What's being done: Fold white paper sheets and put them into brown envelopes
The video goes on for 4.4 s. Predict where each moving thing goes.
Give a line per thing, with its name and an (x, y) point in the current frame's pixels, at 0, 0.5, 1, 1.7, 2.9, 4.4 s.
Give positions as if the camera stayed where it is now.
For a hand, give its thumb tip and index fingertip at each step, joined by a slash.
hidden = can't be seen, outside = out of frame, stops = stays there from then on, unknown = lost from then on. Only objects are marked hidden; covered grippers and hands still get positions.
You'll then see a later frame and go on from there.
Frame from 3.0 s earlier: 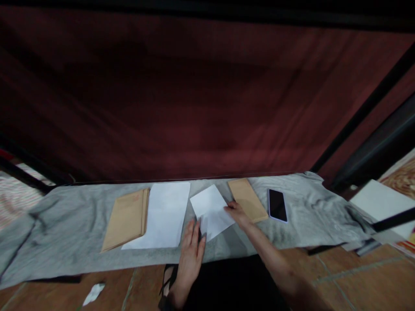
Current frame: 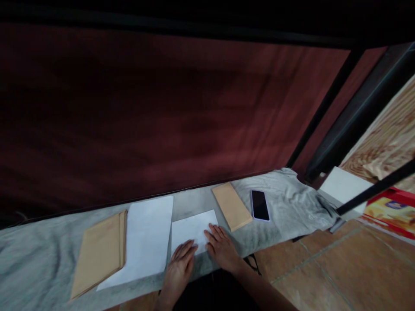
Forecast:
left hand: (191, 256)/(199, 245) (201, 242)/(201, 227) (197, 233)/(197, 221) (188, 241)/(185, 227) (189, 254)/(188, 237) (194, 242)/(189, 228)
right hand: (207, 246)/(204, 233) (206, 236)/(204, 224) (201, 230)/(200, 218) (202, 229)/(203, 216) (212, 242)/(214, 225) (214, 253)/(213, 235)

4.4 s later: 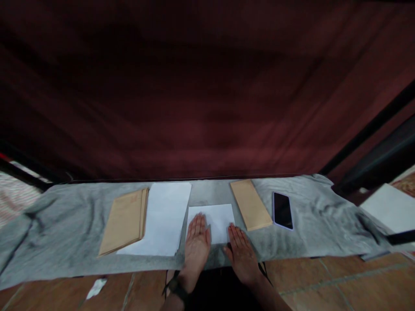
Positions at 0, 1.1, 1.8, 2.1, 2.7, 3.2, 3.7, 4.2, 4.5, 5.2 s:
folded white paper sheet: (211, 224) (210, 224) (210, 224) (211, 222) (219, 206) (216, 232) stops
left hand: (207, 231)/(204, 217) (203, 226)/(197, 213) (203, 226)/(197, 213) (202, 226)/(197, 212) (186, 230)/(186, 217) (225, 232)/(228, 220) (203, 231)/(208, 222) (201, 250)/(206, 241) (199, 255)/(205, 247) (201, 255)/(207, 249)
right hand: (227, 247)/(229, 229) (219, 217)/(220, 206) (230, 224)/(233, 218) (231, 224)/(229, 227) (226, 226)/(217, 219) (228, 259)/(219, 246) (232, 260)/(222, 244) (232, 254)/(222, 245) (242, 249)/(229, 242) (236, 248)/(229, 243)

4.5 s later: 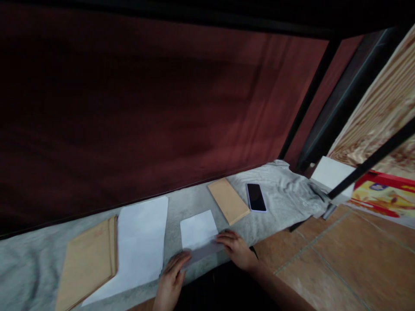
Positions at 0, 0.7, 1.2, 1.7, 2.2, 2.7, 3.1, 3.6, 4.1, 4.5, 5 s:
folded white paper sheet: (200, 239) (200, 236) (198, 230) stops
left hand: (186, 268)/(191, 258) (187, 267)/(193, 258) (185, 244)/(186, 245) (183, 233)/(183, 236) (185, 232)/(183, 233) (184, 233)/(181, 232) (199, 236)/(194, 223) (192, 239)/(184, 226) (190, 240)/(184, 227) (219, 231)/(216, 219) (192, 238)/(188, 225)
right hand: (227, 246)/(214, 243) (221, 247)/(214, 244) (216, 232)/(216, 234) (212, 228)/(215, 223) (197, 234)/(197, 219) (197, 236)/(200, 219) (202, 233)/(201, 218) (208, 237)/(211, 220) (213, 245)/(212, 228) (217, 246)/(212, 232) (215, 244)/(212, 229)

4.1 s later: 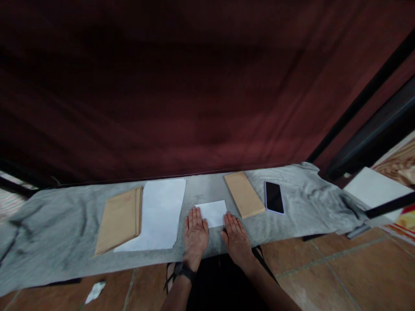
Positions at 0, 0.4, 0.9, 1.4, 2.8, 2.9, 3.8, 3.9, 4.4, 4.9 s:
left hand: (203, 222)/(198, 210) (231, 221)/(229, 209) (205, 221)/(201, 208) (205, 221)/(201, 208) (198, 218)/(194, 208) unknown
right hand: (223, 233)/(225, 217) (227, 234)/(223, 220) (225, 231)/(224, 217) (214, 217)/(214, 206) (216, 227)/(220, 210) (218, 222)/(218, 209) unknown

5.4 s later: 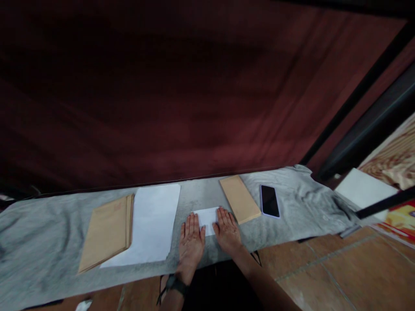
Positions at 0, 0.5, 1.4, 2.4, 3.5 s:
left hand: (202, 230)/(196, 216) (201, 231)/(195, 219) (201, 232)/(198, 217) (217, 250)/(215, 231) (206, 247)/(202, 230)
right hand: (216, 225)/(218, 211) (215, 225)/(218, 211) (207, 226)/(206, 214) (219, 238)/(218, 222) (219, 248)/(218, 230)

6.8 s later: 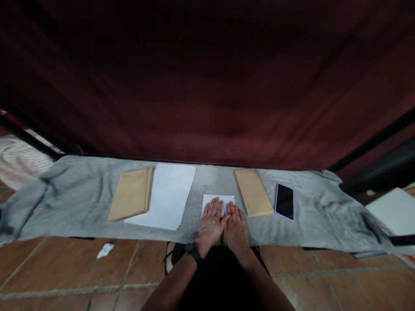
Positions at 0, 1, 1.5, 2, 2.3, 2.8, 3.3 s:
left hand: (226, 217)/(223, 203) (216, 219)/(214, 203) (215, 218)/(212, 203) (223, 212)/(219, 199) (213, 212)/(210, 199) (206, 214)/(203, 202) (205, 210)/(204, 202)
right hand: (228, 221)/(227, 207) (221, 213)/(223, 200) (224, 212)/(231, 199) stops

